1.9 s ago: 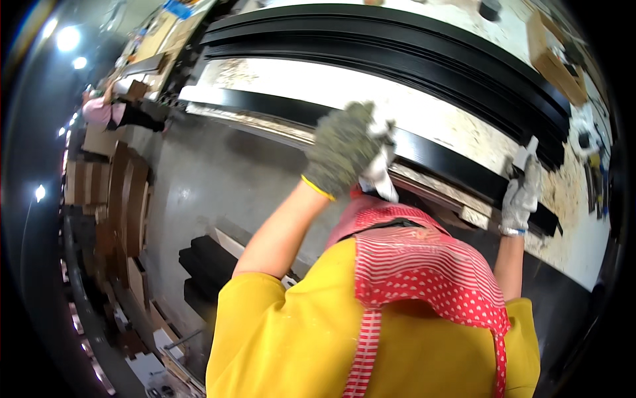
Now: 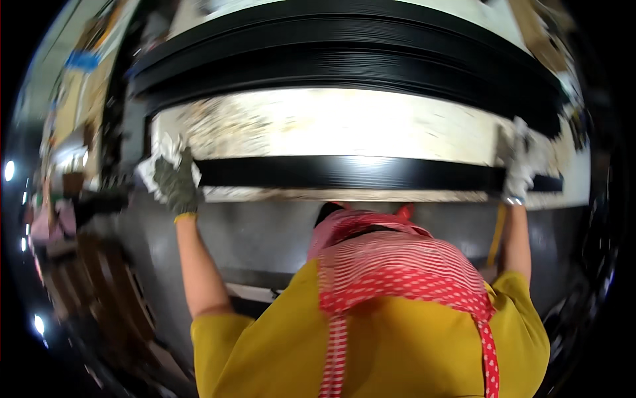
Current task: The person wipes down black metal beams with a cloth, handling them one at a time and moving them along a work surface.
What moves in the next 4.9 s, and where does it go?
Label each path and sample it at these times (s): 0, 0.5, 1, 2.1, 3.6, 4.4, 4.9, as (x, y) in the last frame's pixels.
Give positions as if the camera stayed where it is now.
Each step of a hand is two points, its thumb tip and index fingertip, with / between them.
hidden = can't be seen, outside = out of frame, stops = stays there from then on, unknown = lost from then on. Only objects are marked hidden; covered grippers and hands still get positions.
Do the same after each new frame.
white wiping cloth: (159, 167) (451, 147) (507, 169) (454, 58) (413, 159) (414, 181) (371, 170)
long black beam: (338, 172) (436, 146) (458, 149) (455, 149) (397, 157) (388, 159) (398, 162)
gray sanding block: (517, 134) (516, 127) (559, 165) (557, 190) (540, 140) (529, 154) (540, 153)
left hand: (187, 159)/(173, 151) (453, 157)/(446, 132) (501, 177)/(512, 152) (483, 8)/(458, 6) (411, 172)/(406, 148) (418, 187)/(403, 178) (374, 186)/(367, 144)
right hand: (516, 129)/(519, 127) (520, 137)/(516, 122) (557, 171)/(559, 166) (558, 197)/(557, 186) (546, 146)/(544, 133) (532, 165)/(534, 153) (534, 179)/(542, 163)

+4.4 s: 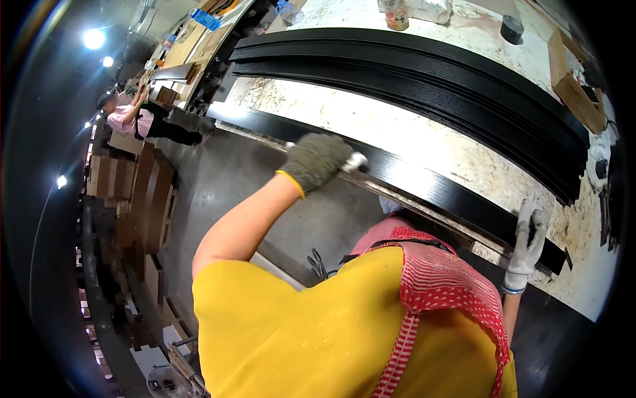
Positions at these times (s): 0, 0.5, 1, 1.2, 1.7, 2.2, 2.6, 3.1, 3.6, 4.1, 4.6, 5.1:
white wiping cloth: (354, 162) (340, 153) (387, 170) (384, 168) (382, 165) (385, 164) (391, 166) (302, 133) (300, 127) (305, 131) (253, 114) (259, 113)
long black beam: (368, 159) (393, 178) (424, 179) (423, 176) (422, 174) (426, 171) (427, 171) (416, 154) (412, 147) (417, 157) (424, 161) (420, 156)
gray sanding block: (527, 212) (533, 206) (566, 261) (563, 256) (558, 289) (546, 277) (550, 274) (544, 275) (514, 244) (436, 204) (361, 170) (329, 158)
left hand: (352, 165)/(348, 158) (338, 166)/(343, 133) (387, 185)/(399, 144) (381, 181)/(395, 144) (379, 181)/(391, 142) (387, 184)/(395, 142) (390, 183)/(399, 140) (294, 147)/(310, 112) (297, 139)/(309, 108) (299, 141)/(312, 111) (247, 122)/(261, 99) (254, 124)/(265, 100)
right hand: (526, 225)/(535, 214) (518, 236)/(532, 220) (562, 272)/(573, 259) (561, 265)/(570, 249) (550, 298)/(557, 287) (537, 278)/(551, 277) (544, 275)/(552, 277) (537, 275)/(549, 279) (500, 249)/(512, 243) (430, 211)/(435, 208) (367, 180)/(368, 176) (327, 167)/(331, 161)

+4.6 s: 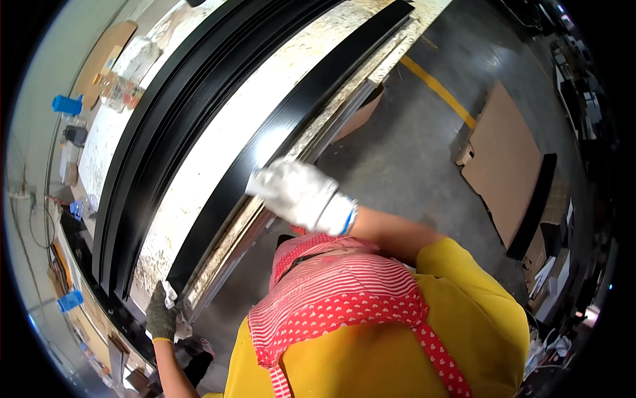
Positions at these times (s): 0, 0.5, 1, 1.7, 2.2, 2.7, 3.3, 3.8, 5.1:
white wiping cloth: (171, 297) (171, 289) (170, 293) (158, 323) (150, 334) (157, 329) (192, 347) (191, 321) (169, 324)
long black beam: (273, 134) (265, 139) (232, 187) (226, 190) (196, 245) (185, 266) (172, 287) (183, 270) (197, 246)
gray sanding block: (259, 184) (235, 220) (203, 271) (198, 269) (178, 304) (162, 337) (142, 337) (135, 324) (182, 234)
left hand: (178, 307)/(157, 281) (181, 299)/(159, 277) (178, 301)/(154, 279) (166, 331)/(147, 314) (156, 339)/(140, 321) (161, 330)/(150, 315) (198, 353)/(184, 334) (194, 329)/(184, 312) (177, 332)/(164, 315)
right hand: (272, 181)/(268, 178) (245, 224)/(240, 217) (211, 273)/(205, 266) (211, 267)/(206, 258) (190, 304)/(181, 297) (171, 340)/(163, 337) (149, 335)/(143, 330) (143, 324)/(139, 321) (186, 237)/(189, 225)

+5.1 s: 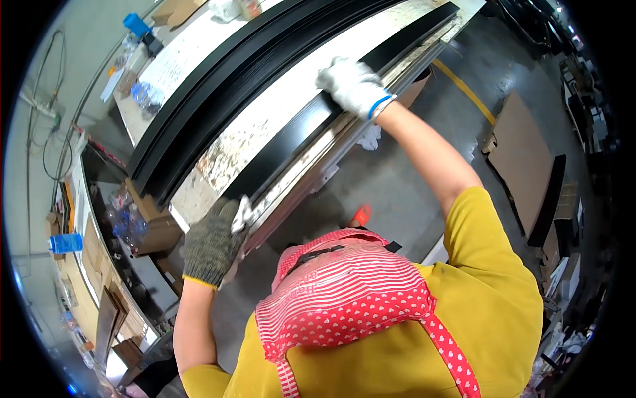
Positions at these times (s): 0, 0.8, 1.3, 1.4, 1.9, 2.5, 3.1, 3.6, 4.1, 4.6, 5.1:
white wiping cloth: (241, 216) (273, 160) (371, 63) (366, 66) (364, 66) (394, 35) (436, 22) (428, 20) (427, 20) (429, 22) (431, 15)
long black beam: (333, 98) (364, 74) (375, 55) (383, 54) (384, 53) (404, 39) (421, 23) (422, 27) (426, 28) (429, 28) (430, 24)
gray sanding block: (325, 80) (383, 35) (405, 17) (419, 12) (439, 0) outside outside stops
thin metal blade: hidden hidden (446, 4) (446, 4) (446, 4) (446, 4) (446, 4) (450, 6) (457, 14) (464, 14) (472, 19)
left hand: (249, 230)/(238, 202) (296, 152)/(281, 143) (378, 60)/(369, 56) (378, 60)/(368, 58) (378, 63)/(362, 63) (394, 30)/(384, 27) (438, 23)/(431, 18) (436, 27)/(419, 14) (435, 26)/(419, 14) (434, 24)/(419, 11) (443, 14)/(426, 9)
right hand: (318, 93)/(318, 88) (382, 40)/(384, 40) (406, 24)/(406, 24) (416, 21)/(415, 22) (439, 5)/(439, 7) outside outside (449, 19)/(444, 16) (453, 25)/(451, 27) (459, 26)/(458, 29) (468, 28)/(465, 32)

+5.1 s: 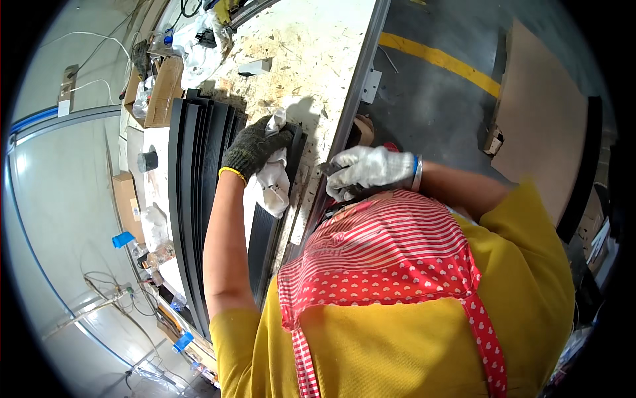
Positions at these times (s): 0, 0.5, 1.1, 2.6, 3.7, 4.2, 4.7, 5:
white wiping cloth: (272, 174) (272, 175) (273, 175) (273, 179) (272, 176) (224, 218) (275, 218) (264, 298)
thin metal blade: (326, 168) (301, 136) (300, 129) (301, 122) (321, 92) (312, 77) (301, 61) (301, 61)
left hand: (292, 139)/(273, 119) (290, 136)/(275, 115) (292, 137)/(275, 114) (293, 139)/(271, 118) (290, 140)/(271, 120) (212, 194)/(205, 188) (258, 219)/(240, 206) (256, 299)/(245, 294)
right hand: (332, 182)/(333, 186) (308, 164)/(300, 159) (306, 142)/(295, 145) (306, 132)/(305, 136) (313, 105)/(314, 101) (321, 73)/(316, 62) (258, 202)/(240, 201) (259, 57)/(264, 46)

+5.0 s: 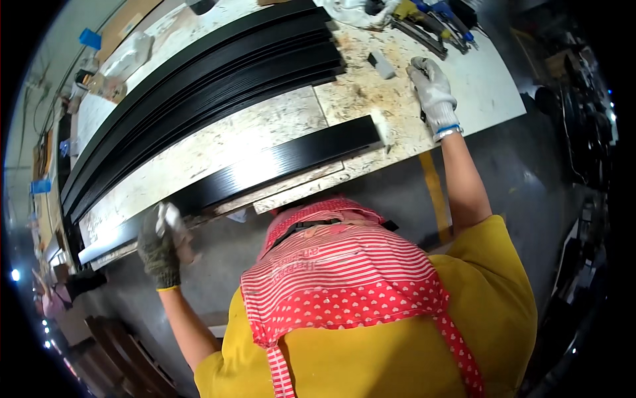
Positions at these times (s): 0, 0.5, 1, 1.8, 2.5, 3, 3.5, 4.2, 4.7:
white wiping cloth: (174, 227) (172, 205) (181, 200) (167, 133) (133, 149) (133, 151) (127, 151) (133, 210) (149, 166)
long black beam: (204, 193) (209, 185) (181, 204) (147, 220) stops
gray sanding block: (382, 65) (389, 59) (390, 77) (380, 84) (402, 87) (397, 86) (371, 95) (243, 110) (254, 65)
long black beam: hidden (200, 91) (200, 91) (200, 91) (200, 94) (207, 94) (199, 109) (190, 162) (197, 117)
left hand: (167, 221)/(158, 206) (181, 216)/(164, 189) (189, 217)/(173, 194) (160, 136)/(157, 118) (148, 125)/(144, 115) (146, 123)/(144, 116) (126, 160)/(127, 137) (130, 216)/(127, 184) (149, 176)/(145, 145)
right hand: (405, 70)/(410, 67) (386, 64)/(399, 55) (384, 83)/(382, 76) (393, 76)/(382, 73) (399, 92)/(410, 75) (407, 84)/(405, 76) (372, 99)/(383, 84) (228, 122)/(252, 107) (241, 74)/(261, 67)

